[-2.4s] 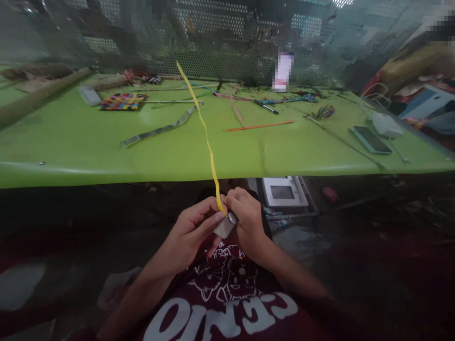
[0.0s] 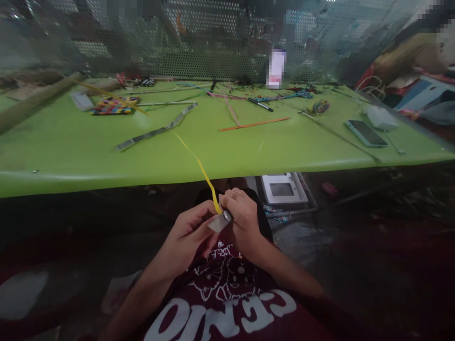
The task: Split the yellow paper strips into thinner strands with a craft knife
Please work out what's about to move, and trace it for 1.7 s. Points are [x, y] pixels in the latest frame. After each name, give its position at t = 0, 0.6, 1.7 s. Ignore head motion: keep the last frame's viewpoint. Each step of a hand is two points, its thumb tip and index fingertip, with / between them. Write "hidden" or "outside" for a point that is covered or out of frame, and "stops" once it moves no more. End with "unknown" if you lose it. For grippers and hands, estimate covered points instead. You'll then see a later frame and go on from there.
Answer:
long yellow paper strip: [196, 157] [193, 158] [228, 162]
craft knife with metal blade: [225, 217] [229, 215] [235, 183]
left hand: [219, 215]/[219, 227] [218, 211]/[217, 221] [227, 221]/[222, 233]
right hand: [219, 202]/[223, 215] [222, 206]/[231, 218] [237, 173]/[236, 177]

